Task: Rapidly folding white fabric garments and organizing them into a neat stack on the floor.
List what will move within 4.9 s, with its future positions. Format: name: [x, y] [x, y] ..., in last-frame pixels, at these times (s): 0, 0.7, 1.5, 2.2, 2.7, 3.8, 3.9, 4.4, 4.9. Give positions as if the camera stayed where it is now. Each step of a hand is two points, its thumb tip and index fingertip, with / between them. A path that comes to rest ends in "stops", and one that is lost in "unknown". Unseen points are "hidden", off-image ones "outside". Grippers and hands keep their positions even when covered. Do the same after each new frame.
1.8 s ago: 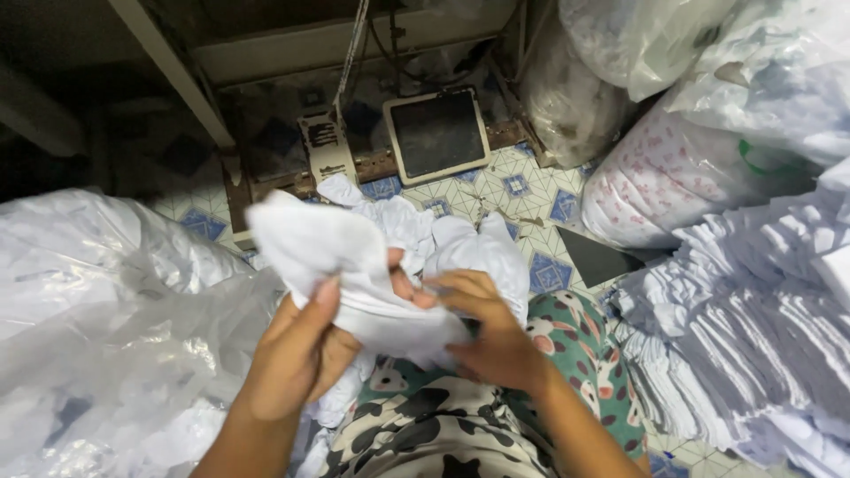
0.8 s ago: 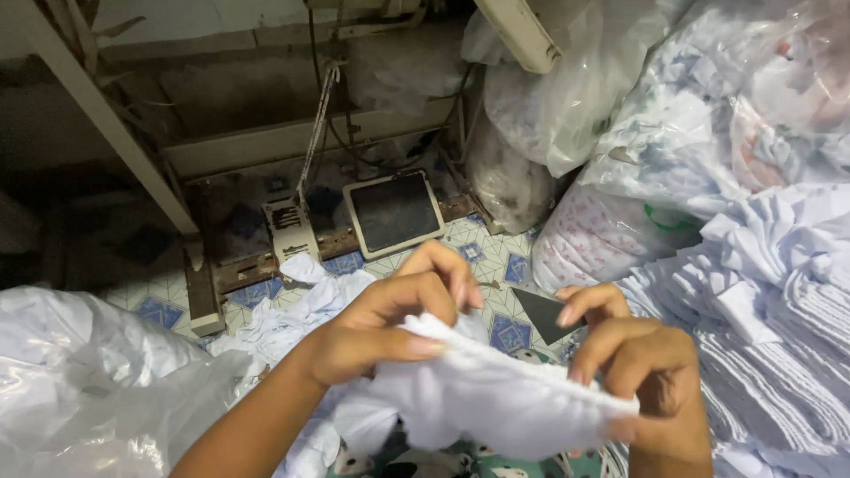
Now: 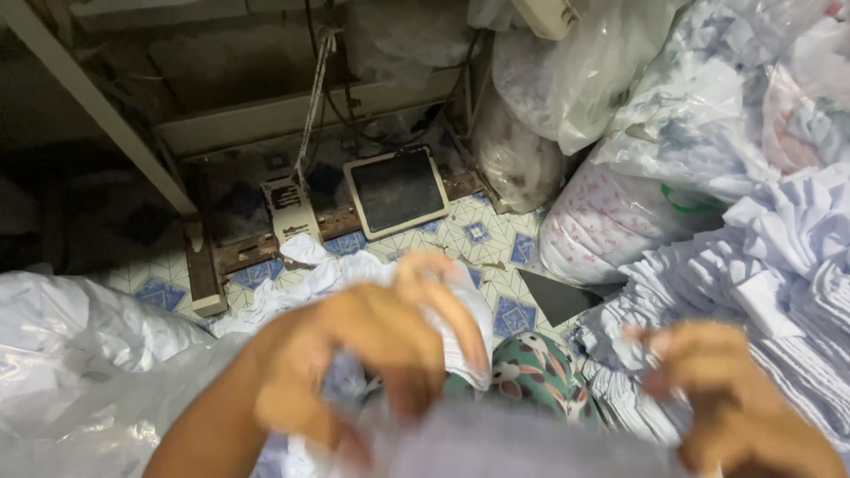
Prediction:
small white pants: [518, 445] [461, 249] [440, 300] [440, 300] [440, 300] [440, 300] hidden hidden hidden
small white pants: hidden hidden [341, 266] [320, 290] [364, 397] [440, 246] [427, 280] [430, 290] [430, 290]
small white pants: hidden hidden hidden hidden hidden hidden hidden [344, 375] [411, 370]
left hand: [357, 435]/[386, 415] [409, 299]/[409, 289] [369, 266]/[342, 235] [312, 332]/[275, 295] [341, 449]/[322, 435] [416, 279]/[411, 274] [405, 318]/[404, 314] [332, 385]/[336, 360] [372, 337]/[381, 339]
right hand: [704, 440]/[691, 461] [512, 315]/[512, 300] [530, 351]/[522, 340] [385, 335]/[385, 293] [411, 420]/[408, 398] [518, 289]/[520, 274] [494, 326]/[495, 308] [439, 355]/[431, 337] [440, 392]/[443, 331]

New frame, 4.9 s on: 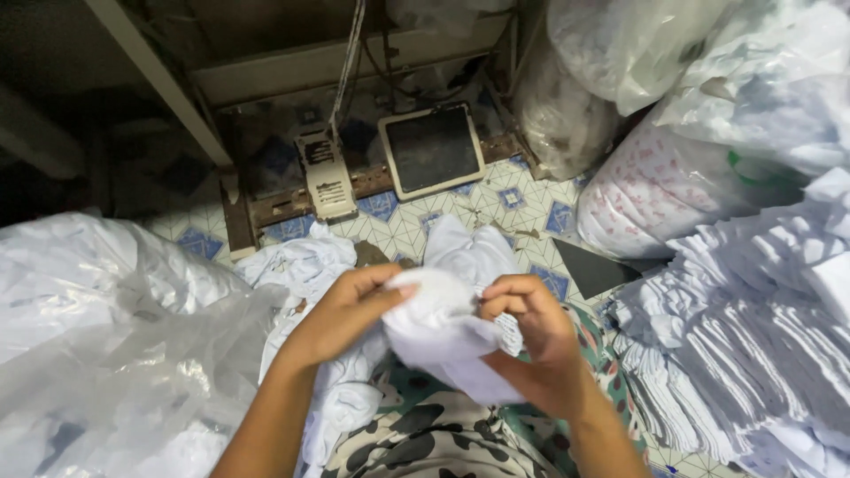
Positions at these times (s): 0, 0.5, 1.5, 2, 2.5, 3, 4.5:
small white pants: [445, 332] [488, 351] [516, 274] [511, 187] [468, 242] stops
small white pants: hidden hidden hidden hidden [292, 248] [310, 246] [497, 377]
left hand: [410, 297]/[419, 300] [468, 354]/[462, 337] [414, 227]/[406, 202] [440, 195]/[443, 190] [353, 242]/[331, 220] [325, 265]/[305, 242] [482, 364]/[464, 354]
right hand: [479, 359]/[487, 297] [578, 374]/[587, 364] [682, 289]/[691, 242] [571, 229]/[565, 216] [531, 301]/[524, 270] [553, 300]/[547, 280] [583, 364]/[591, 351]

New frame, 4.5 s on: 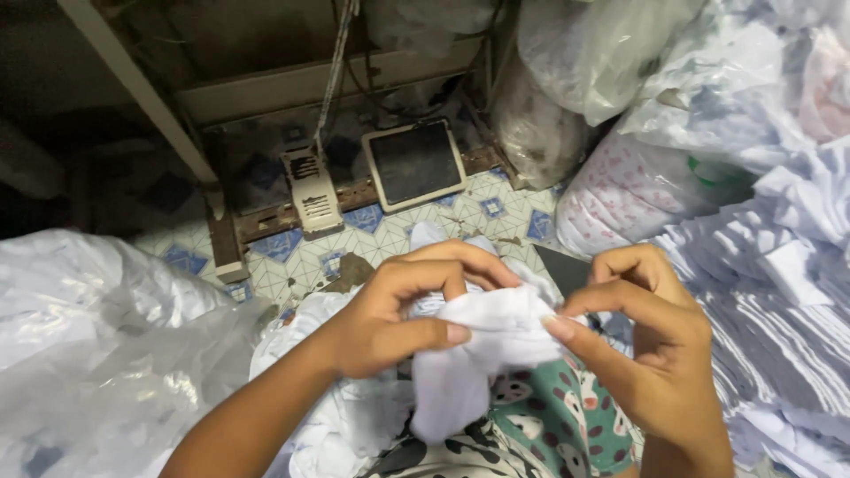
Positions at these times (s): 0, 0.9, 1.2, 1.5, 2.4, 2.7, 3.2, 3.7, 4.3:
small white pants: [475, 343] [585, 347] [516, 277] [544, 150] [451, 240] [451, 240] [451, 240] hidden hidden
small white pants: hidden hidden hidden hidden [357, 309] [384, 315] [299, 311] [496, 350] [538, 335]
left hand: [462, 333]/[445, 327] [485, 340]/[468, 339] [422, 208]/[399, 192] [466, 112]/[476, 95] [356, 308]/[351, 312] [381, 272]/[390, 289] [152, 245]/[177, 247] [470, 349]/[461, 302] [455, 280]/[440, 270]
right hand: [555, 337]/[561, 323] [664, 395]/[663, 382] [660, 261]/[670, 238] [631, 143]/[628, 129] [493, 288]/[487, 267] [419, 331]/[415, 269] [477, 271]/[479, 255] [489, 292]/[477, 231] [775, 402]/[759, 376]

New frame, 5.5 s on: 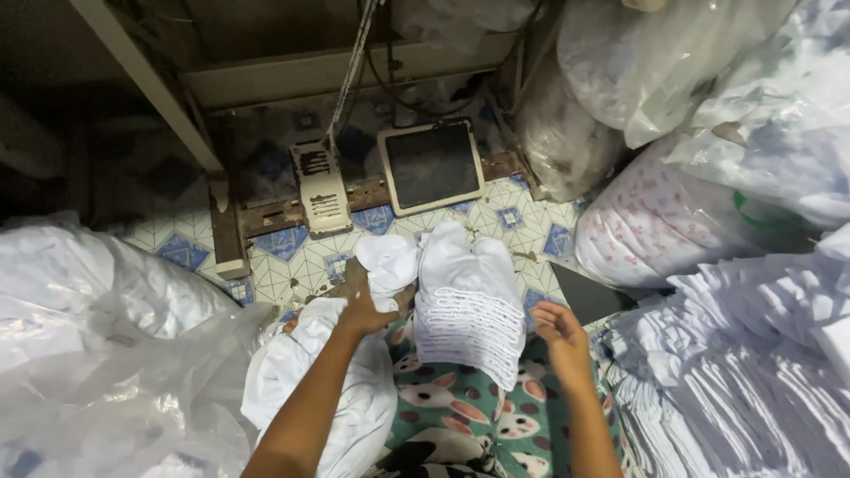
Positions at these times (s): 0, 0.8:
small white pants: [386, 266] [418, 424]
left hand: [397, 309]/[371, 289] [531, 391]/[507, 277]
right hand: [539, 329]/[538, 306] [470, 384]/[463, 340]

